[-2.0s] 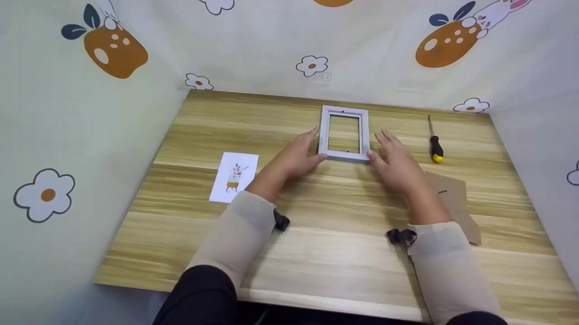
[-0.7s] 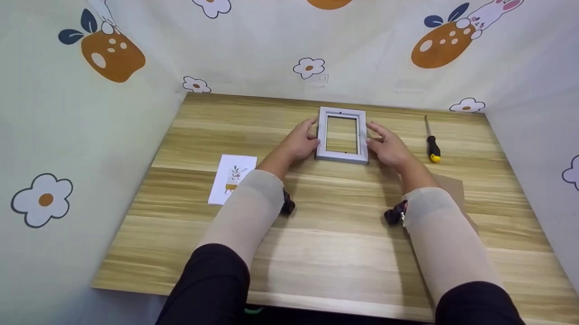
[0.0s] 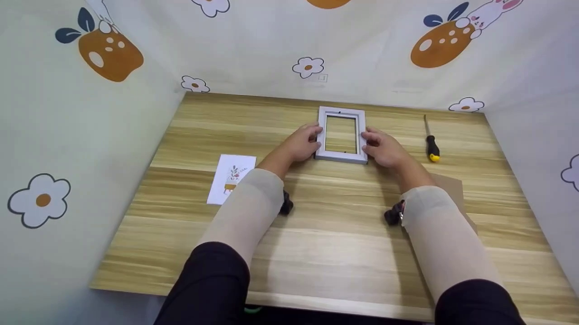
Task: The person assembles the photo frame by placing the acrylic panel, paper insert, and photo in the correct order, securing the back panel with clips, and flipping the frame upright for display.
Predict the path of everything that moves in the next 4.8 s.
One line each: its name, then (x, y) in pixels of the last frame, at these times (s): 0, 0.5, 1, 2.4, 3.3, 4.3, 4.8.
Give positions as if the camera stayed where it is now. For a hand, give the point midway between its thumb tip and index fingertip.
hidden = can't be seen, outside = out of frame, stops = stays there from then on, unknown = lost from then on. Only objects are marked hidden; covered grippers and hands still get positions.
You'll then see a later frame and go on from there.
white picture frame: (341, 135) (341, 136) (340, 139) (337, 146) (336, 150) (334, 158) (334, 160)
left hand: (318, 137) (318, 139) (317, 143) (313, 150) (312, 155) (310, 164) (309, 166)
right hand: (359, 143) (359, 144) (358, 147) (354, 154) (354, 160) (354, 171) (353, 173)

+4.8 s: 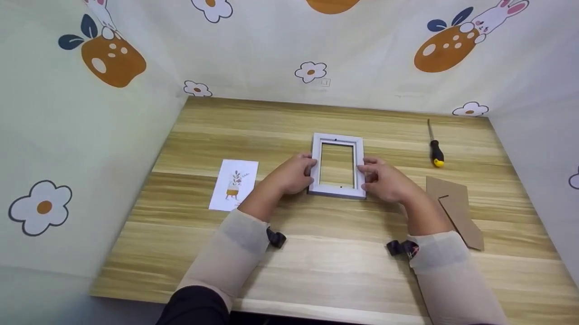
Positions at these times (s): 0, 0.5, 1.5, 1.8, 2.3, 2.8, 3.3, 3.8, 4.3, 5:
left hand: (312, 171) (309, 164) (262, 126) (260, 129) (262, 132) (263, 133) (264, 139) (260, 138) stops

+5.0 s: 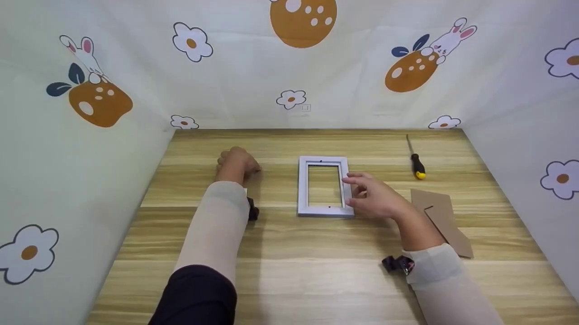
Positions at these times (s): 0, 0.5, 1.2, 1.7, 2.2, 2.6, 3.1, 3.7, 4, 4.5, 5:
clear acrylic panel: hidden hidden hidden hidden hidden hidden (253, 160) (260, 160) (259, 159) (261, 158) (268, 156)

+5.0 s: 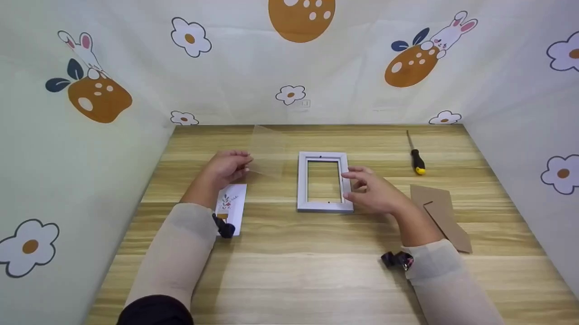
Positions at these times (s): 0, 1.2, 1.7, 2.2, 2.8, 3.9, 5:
clear acrylic panel: (268, 152) (294, 159) (305, 163) (314, 168) (319, 174) (324, 179) (325, 180)
left hand: (248, 160) (274, 167) (284, 172) (293, 176) (298, 180) (304, 183) (307, 184)

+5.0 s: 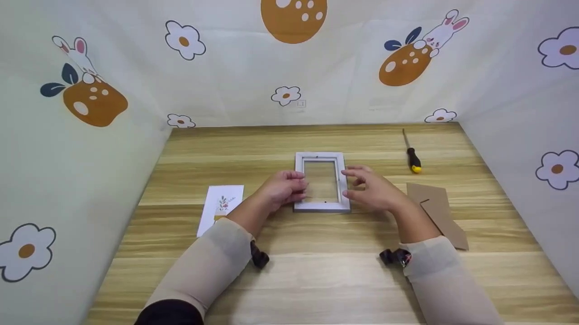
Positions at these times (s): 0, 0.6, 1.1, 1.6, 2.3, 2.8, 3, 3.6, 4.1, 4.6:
left hand: (303, 184) (303, 185) (302, 187) (301, 188) (300, 188) (306, 187) (310, 190) (308, 195) (307, 192) (294, 187)

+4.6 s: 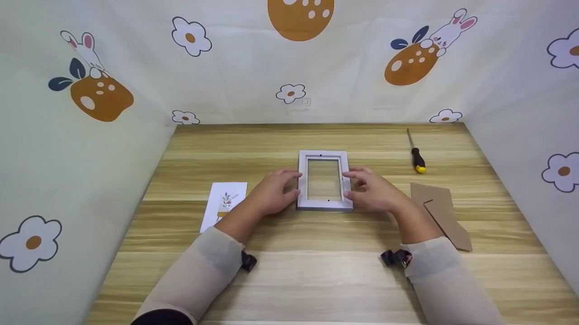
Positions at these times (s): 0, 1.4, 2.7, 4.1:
left hand: (297, 185) (230, 188) (215, 192) (215, 185)

